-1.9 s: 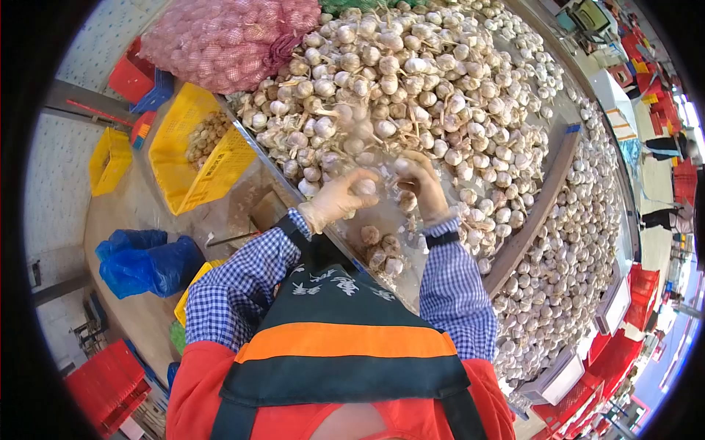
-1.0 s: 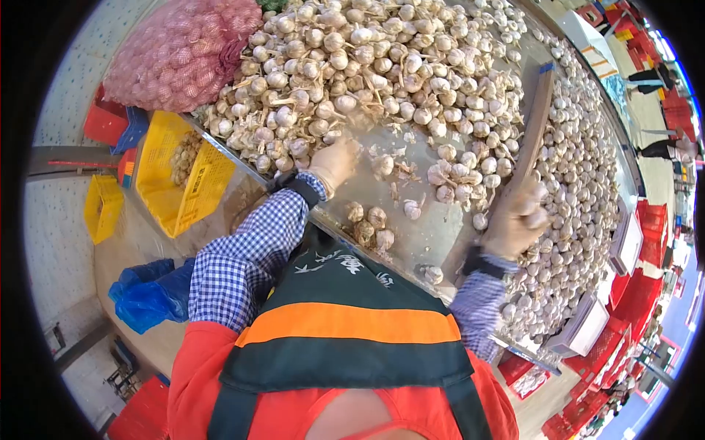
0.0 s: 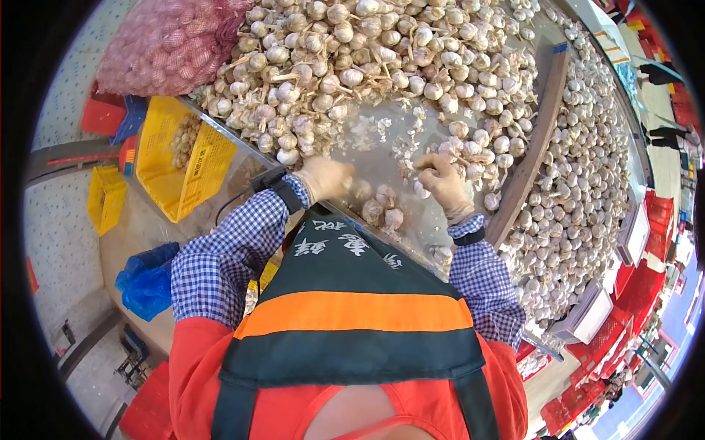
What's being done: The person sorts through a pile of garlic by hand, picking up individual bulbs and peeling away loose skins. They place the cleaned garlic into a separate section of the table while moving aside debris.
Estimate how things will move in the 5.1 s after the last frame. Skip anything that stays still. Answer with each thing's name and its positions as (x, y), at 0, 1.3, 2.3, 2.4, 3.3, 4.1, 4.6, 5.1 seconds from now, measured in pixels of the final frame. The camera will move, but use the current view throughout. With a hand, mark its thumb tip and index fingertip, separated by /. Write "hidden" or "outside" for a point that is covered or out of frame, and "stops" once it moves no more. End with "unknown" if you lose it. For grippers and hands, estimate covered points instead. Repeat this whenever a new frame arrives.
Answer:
white garlic bulb: hidden hidden hidden hidden (319, 158) (380, 156) (399, 172) hidden
pair of white garlic bulbs: hidden hidden hidden hidden (276, 126) (324, 142) (386, 161) (582, 188)
left hand: (346, 196)/(346, 175) (349, 134)/(361, 157) (307, 159)/(299, 145) (302, 163)/(292, 150) (286, 135)/(273, 127) (327, 137)/(342, 130) (371, 150)/(377, 147) (277, 146)/(265, 133)
right hand: (420, 170)/(416, 168) (369, 162)/(372, 141) (320, 156)/(315, 145) (321, 166)/(317, 150) (326, 167)/(312, 157) (401, 140)/(358, 141) (413, 158)/(384, 152) (581, 176)/(579, 170)

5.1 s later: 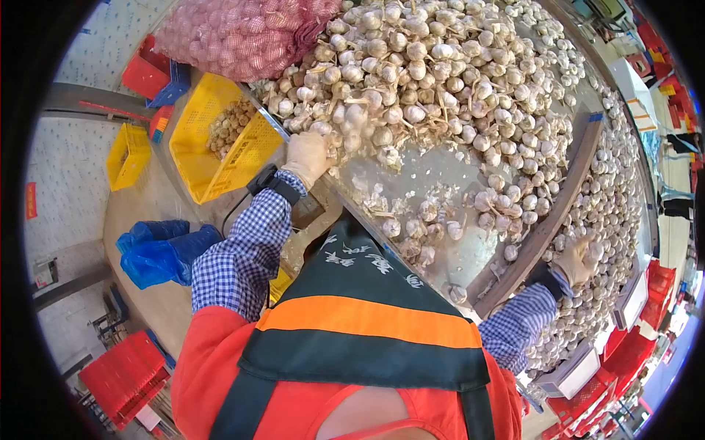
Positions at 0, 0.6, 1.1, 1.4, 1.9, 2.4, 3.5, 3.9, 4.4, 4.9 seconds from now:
white garlic bulb: hidden hidden hidden (387, 177) (415, 185) hidden hidden hidden hidden hidden
white garlic bulb: hidden hidden hidden hidden hidden hidden (350, 155) (367, 155) (357, 146) (408, 159)
left hand: (332, 160)/(323, 144) (330, 137)/(326, 128) (337, 134)/(338, 135) (320, 125)/(348, 122) (419, 186)/(416, 168) (339, 152)/(337, 144) (356, 167)/(348, 149) (372, 169)/(371, 143) (367, 148)/(363, 141) (414, 169)/(415, 148)
right hand: (594, 241)/(593, 235) (383, 188)/(384, 179) (367, 179)/(364, 160) (391, 162)/(374, 174) (428, 174)/(404, 168) (585, 256)/(583, 238) (418, 148)/(422, 141) (406, 169)/(405, 153) (426, 169)/(422, 160) (434, 174)/(424, 163)

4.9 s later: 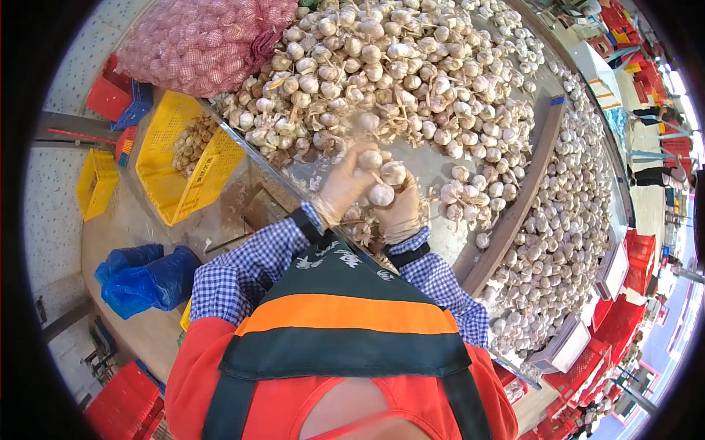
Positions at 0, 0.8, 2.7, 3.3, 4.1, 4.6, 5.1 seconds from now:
pinkish garlic bulb: hidden hidden hidden hidden (395, 162) (402, 207) (542, 244)
left hand: (376, 169)/(376, 149) (351, 203)/(344, 199) (346, 195)/(340, 183) (336, 139)/(333, 126) (353, 160)/(350, 137) (364, 139)/(379, 141) (348, 144)/(350, 140)
right hand: (397, 172)/(387, 162) (486, 181)/(487, 166) (539, 201)/(539, 185) (386, 140)/(391, 132) (396, 173)/(387, 153) (430, 177)/(392, 168) (557, 246)/(554, 231)

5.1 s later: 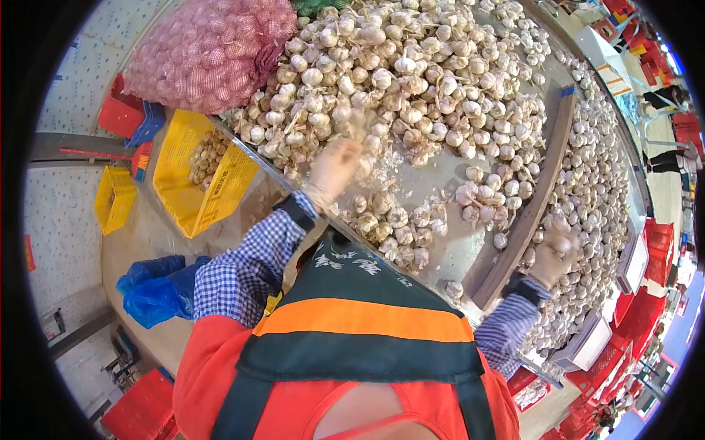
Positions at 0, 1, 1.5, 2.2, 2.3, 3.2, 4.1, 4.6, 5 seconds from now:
white garlic bulb: hidden hidden (353, 155) (565, 229) hidden hidden hidden hidden hidden
white garlic bulb: hidden hidden hidden hidden hidden (381, 128) (421, 184) (468, 210) hidden
pale garlic bulb: hidden hidden hidden hidden hidden hidden (385, 142) (459, 192) hidden
left hand: (358, 153)/(359, 148) (339, 147)/(335, 135) (355, 157)/(352, 146) (369, 139)/(362, 126) (360, 147)/(353, 131) (364, 174)/(361, 159) (388, 148)/(393, 147) (443, 178)/(446, 162) (385, 143)/(383, 131)
right hand: (575, 244)/(570, 229) (378, 139)/(388, 127) (396, 176)/(394, 165) (577, 247)/(575, 232) (594, 253)/(596, 238) (366, 131)/(377, 123) (431, 159)/(413, 151) (493, 203)/(478, 188) (587, 208)/(593, 203)

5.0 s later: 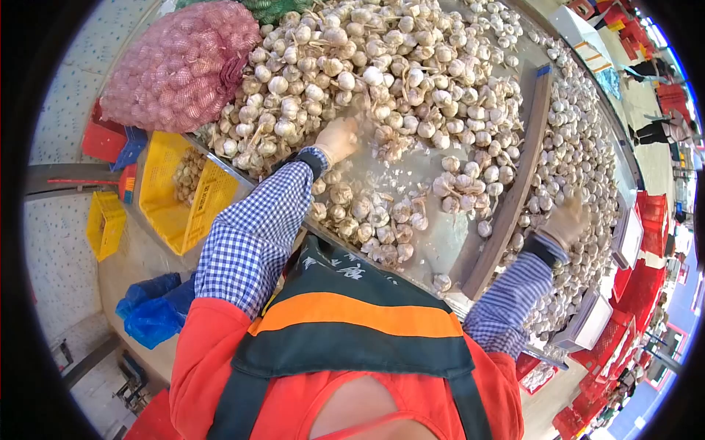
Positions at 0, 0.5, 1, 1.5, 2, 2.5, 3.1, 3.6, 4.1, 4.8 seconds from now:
tan garlic bulb: hidden hidden (413, 188) (382, 249) (567, 245) hidden hidden hidden hidden hidden
white garlic bulb with stem: hidden hidden hidden hidden hidden (305, 178) (337, 176) (381, 175) (383, 183) (370, 205)
white garlic bulb: hidden hidden hidden hidden hidden hidden (289, 127) (317, 157) (333, 165) (331, 166)
left hand: (355, 143)/(352, 130) (333, 180)/(341, 170) (318, 129)/(331, 151) (378, 201)/(391, 213) (315, 195)/(313, 178) (304, 192)/(316, 160) (301, 133)/(280, 125) (319, 168)/(322, 142) (334, 171)/(342, 149) (333, 178)/(335, 149)
right hand: (571, 188)/(578, 182) (375, 144)/(387, 136) (416, 169)/(406, 174) (380, 222)/(373, 208) (569, 235)/(563, 220) (330, 210)/(325, 197) (349, 167)/(323, 164) (387, 157)/(368, 160) (396, 165)/(376, 158) (368, 199)/(360, 189)

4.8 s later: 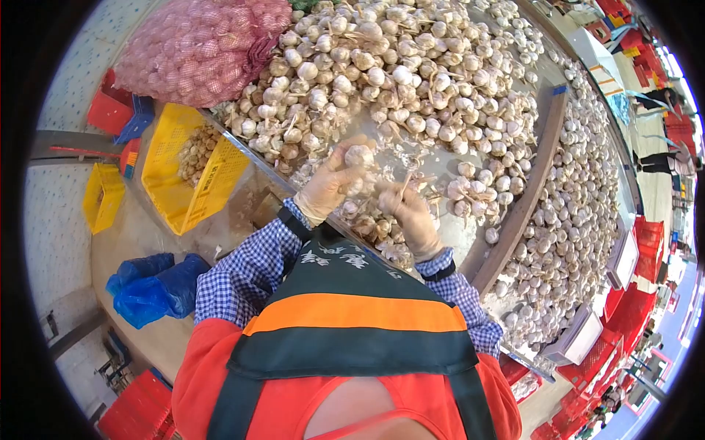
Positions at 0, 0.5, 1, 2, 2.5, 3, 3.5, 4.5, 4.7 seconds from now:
white garlic bulb with stem: (391, 200) (449, 221) hidden hidden hidden hidden hidden hidden hidden
white garlic bulb: (358, 157) (455, 202) hidden hidden hidden hidden hidden hidden hidden
white garlic bulb: hidden hidden hidden (386, 129) (469, 190) hidden hidden hidden hidden
white garlic bulb: hidden hidden hidden (418, 149) (470, 216) hidden hidden hidden hidden
white garlic bulb with stem: hidden hidden hidden hidden hidden hidden (360, 147) (338, 138) (333, 136)
left hand: (360, 169)/(363, 141) (425, 177)/(426, 159) (396, 154)/(392, 144) (388, 133)/(395, 126) (445, 180)/(435, 161) (378, 136)/(375, 121) (366, 131)/(371, 140) (349, 143)/(345, 132) (356, 111)/(363, 130)
right hand: (392, 194)/(382, 184) (471, 195)/(458, 189) (450, 119)/(444, 112) (415, 163)/(414, 142) (496, 203)/(487, 186) (507, 147)/(501, 143) (403, 172)/(408, 154) (391, 131)/(396, 116) (393, 134)/(391, 115)

